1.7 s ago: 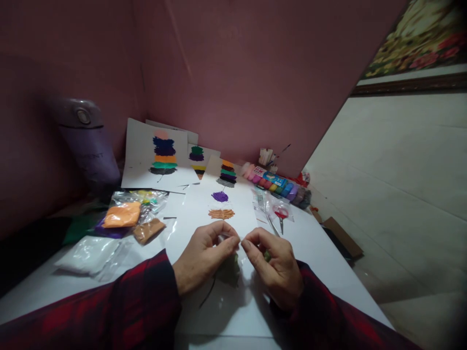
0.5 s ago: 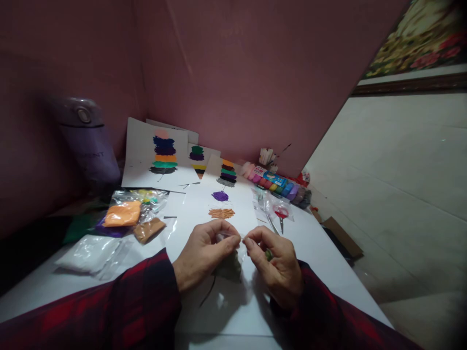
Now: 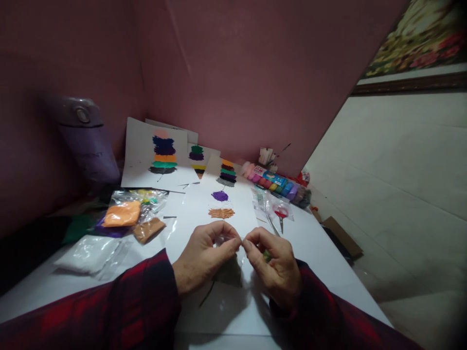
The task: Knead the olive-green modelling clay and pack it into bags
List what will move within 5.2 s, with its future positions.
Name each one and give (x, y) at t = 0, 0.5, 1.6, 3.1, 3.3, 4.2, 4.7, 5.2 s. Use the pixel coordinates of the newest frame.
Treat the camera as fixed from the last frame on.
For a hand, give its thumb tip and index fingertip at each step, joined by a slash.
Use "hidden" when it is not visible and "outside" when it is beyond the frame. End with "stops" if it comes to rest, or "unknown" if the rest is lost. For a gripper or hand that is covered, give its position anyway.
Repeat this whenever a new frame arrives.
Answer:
clear zip bag of olive-green and pink clay: (231, 265) (233, 264) (235, 264) (232, 266) (232, 267) (235, 265) (238, 261) (240, 256)
left hand: (243, 242)/(237, 246) (241, 237)/(236, 244) (241, 238)/(236, 245) (241, 233)/(232, 254) (243, 236)/(231, 254) (241, 236)/(235, 247) (241, 235)/(238, 244) (252, 250)/(241, 247)
right hand: (245, 242)/(247, 255) (247, 240)/(250, 253) (243, 240)/(248, 256) (240, 248)/(242, 263) (240, 251)/(240, 265) (245, 238)/(245, 254) (250, 234)/(248, 249) (249, 234)/(248, 248)

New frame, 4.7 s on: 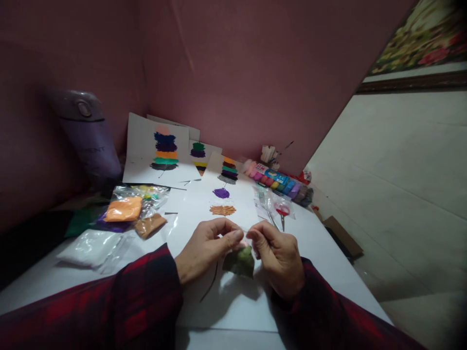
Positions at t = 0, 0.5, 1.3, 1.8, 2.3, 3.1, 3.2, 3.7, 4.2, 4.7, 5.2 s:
clear zip bag of olive-green and pink clay: (239, 258) (242, 252) (242, 242) (242, 242) (244, 243) stops
left hand: (243, 232)/(239, 240) (254, 247)/(242, 243) (251, 248)/(238, 242) (251, 247)/(239, 243) (249, 241)/(236, 244) (248, 233)/(235, 244) (249, 233)/(235, 244) (247, 233)/(234, 243) (249, 234)/(235, 245) (251, 237)/(236, 246) (251, 238)/(237, 248)

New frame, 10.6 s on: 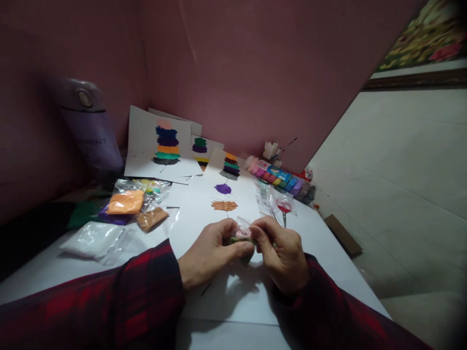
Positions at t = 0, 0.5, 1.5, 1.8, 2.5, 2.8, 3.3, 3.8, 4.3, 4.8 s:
clear zip bag of olive-green and pink clay: (243, 240) (243, 239) (243, 249) (244, 251) (244, 254) (244, 255) (244, 257) stops
left hand: (256, 244)/(245, 243) (256, 248)/(249, 245) (251, 234)/(242, 241) (250, 234)/(241, 241) (250, 236)/(240, 243) (251, 238)/(240, 244) stops
right hand: (254, 227)/(252, 237) (253, 228)/(251, 239) (251, 230)/(249, 241) (250, 231)/(248, 241) (250, 232)/(248, 242) stops

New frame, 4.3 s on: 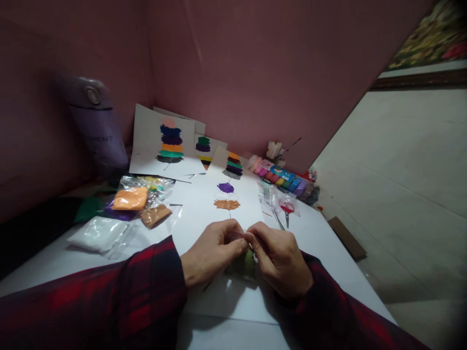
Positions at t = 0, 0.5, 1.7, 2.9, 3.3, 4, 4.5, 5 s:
clear zip bag of olive-green and pink clay: (245, 258) (245, 257) (247, 248) (244, 253) stops
left hand: (253, 243)/(243, 246) (252, 240)/(244, 245) (257, 241)/(250, 243) (247, 227)/(242, 236) (245, 222)/(241, 232) (245, 223)/(240, 232) (247, 226)/(243, 235) (246, 225)/(242, 237)
right hand: (249, 235)/(248, 245) (250, 233)/(248, 244) (254, 229)/(252, 237) (255, 229)/(255, 241) (258, 224)/(260, 240) (261, 223)/(263, 241) (255, 226)/(258, 243) (262, 223)/(261, 241)

